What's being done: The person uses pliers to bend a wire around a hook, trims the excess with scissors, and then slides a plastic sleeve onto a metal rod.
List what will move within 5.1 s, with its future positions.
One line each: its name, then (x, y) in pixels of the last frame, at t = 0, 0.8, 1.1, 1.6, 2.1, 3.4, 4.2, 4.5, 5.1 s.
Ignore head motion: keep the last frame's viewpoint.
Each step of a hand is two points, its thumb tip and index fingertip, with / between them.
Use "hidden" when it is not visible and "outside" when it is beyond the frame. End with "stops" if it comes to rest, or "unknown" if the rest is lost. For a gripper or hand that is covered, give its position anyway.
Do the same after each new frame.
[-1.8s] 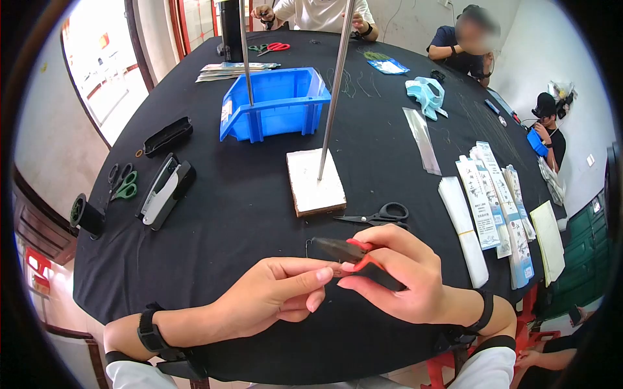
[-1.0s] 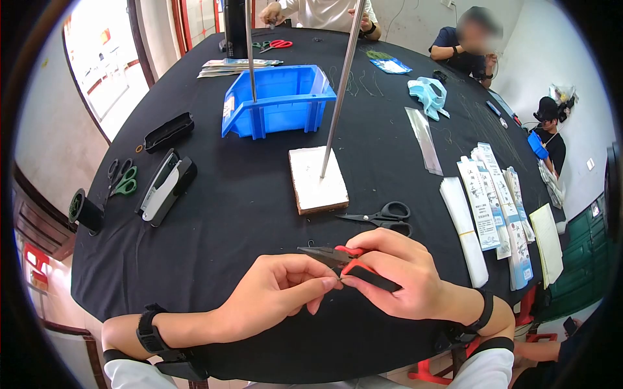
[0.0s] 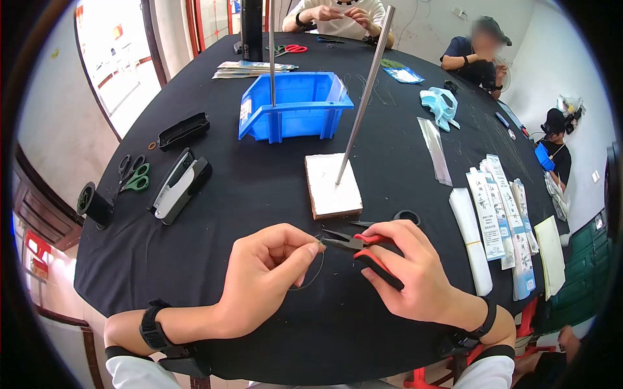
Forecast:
red-handled needle-nose pliers: (362, 248) (360, 256) (361, 257) (360, 257) (359, 255) (364, 252) (372, 254) (369, 256) (376, 258)
thin wire with small hook: (322, 253) (323, 254) (324, 255) (318, 252) (323, 258) (323, 249) (350, 277) (353, 279) (356, 283)
left hand: (313, 246)/(320, 251) (315, 246)/(321, 251) (313, 241)/(322, 251) (305, 235)/(319, 254) (307, 236)/(321, 253) (305, 233)/(321, 246) (335, 270)/(349, 284) (333, 273)/(346, 286) (334, 298)/(344, 257)
right hand: (369, 273)/(369, 252) (360, 281)/(370, 249) (360, 283)/(364, 245) (359, 283)/(359, 249) (359, 278)/(370, 248) (367, 274)/(357, 259) (363, 283)/(358, 265) (365, 281)/(363, 267) (371, 283)/(371, 268)

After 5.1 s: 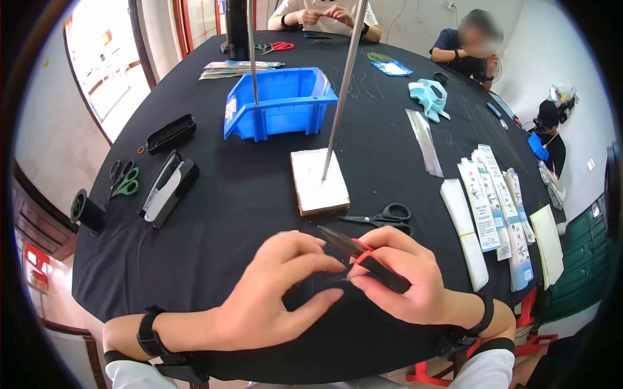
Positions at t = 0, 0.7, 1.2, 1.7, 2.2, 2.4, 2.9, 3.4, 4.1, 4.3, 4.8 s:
red-handled needle-nose pliers: (362, 254) (365, 245) (345, 266) (355, 234) (347, 248) (347, 248) (353, 255) (358, 256) (352, 252) stops
thin wire with small hook: (343, 279) (317, 264) (339, 284) (313, 261) (305, 255) stops
left hand: (321, 295)/(329, 253) (298, 221)/(334, 235) (325, 291)/(332, 300) (310, 257)/(323, 277) (294, 241)/(314, 261) (296, 243)/(316, 262) (304, 247)/(319, 267) (306, 250)/(315, 272) (304, 243)/(322, 262) (306, 243)/(318, 267) (305, 254)/(311, 273)
right hand: (357, 279)/(357, 263) (363, 272)/(364, 255) (354, 285)/(353, 271) (355, 267)/(354, 243) (357, 269)/(354, 249) (355, 270)/(355, 251) (352, 272)/(366, 259) (356, 270)/(368, 260) (352, 270)/(360, 257) stops

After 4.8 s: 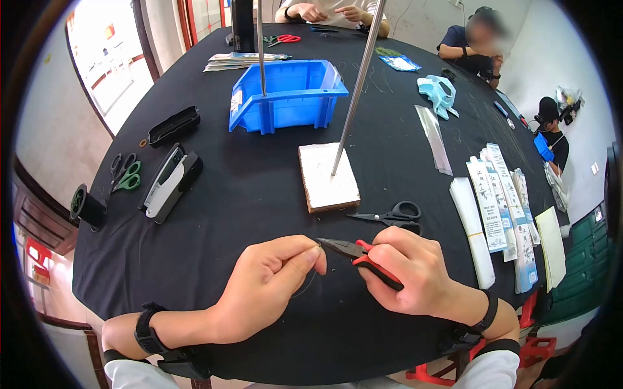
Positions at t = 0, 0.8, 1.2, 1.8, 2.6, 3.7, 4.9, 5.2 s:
red-handled needle-nose pliers: (364, 254) (363, 249) (364, 255) (339, 285) stops
thin wire with small hook: (318, 258) (319, 255) (318, 252) (328, 252) (351, 283) (348, 286) (354, 295) (351, 292)
left hand: (315, 255)/(321, 274) (309, 250)/(319, 266) (313, 243)/(311, 241) (318, 253)/(316, 252) (336, 283)/(339, 274) (335, 285)/(343, 278) (343, 299)/(348, 287) (340, 296)/(343, 288)
right hand: (363, 270)/(371, 259) (368, 266)/(376, 256) (364, 273)/(378, 263) (351, 300)/(355, 283) (356, 288)/(354, 282) (357, 292)/(357, 285) (365, 294)/(363, 291) (364, 292)/(362, 291)

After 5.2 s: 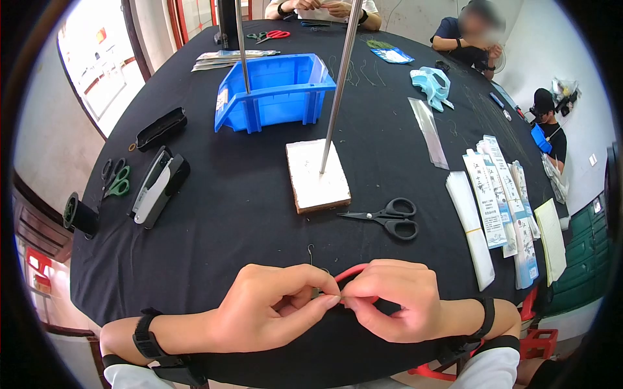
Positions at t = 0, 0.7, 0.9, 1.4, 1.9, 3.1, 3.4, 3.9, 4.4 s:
thin wire with small hook: (341, 298) (317, 260) (310, 257) (305, 251) (298, 250) stops
black scissors: (382, 217) (382, 217) (379, 217) (369, 231) (343, 271) (340, 274) (339, 273) (338, 276) (343, 280)
left hand: (329, 302)/(332, 293) (308, 260)/(309, 261) (303, 252)/(305, 255) (298, 241)/(302, 246) (289, 239)/(293, 243) (283, 232)/(287, 240) unknown
right hand: (354, 297)/(352, 297) (403, 240)/(403, 218) (403, 233)/(403, 214) (389, 256)/(382, 241) (356, 312)/(358, 291) (351, 301)/(348, 290) (350, 300)/(347, 291) (354, 310)/(346, 306) (351, 316)/(344, 303)

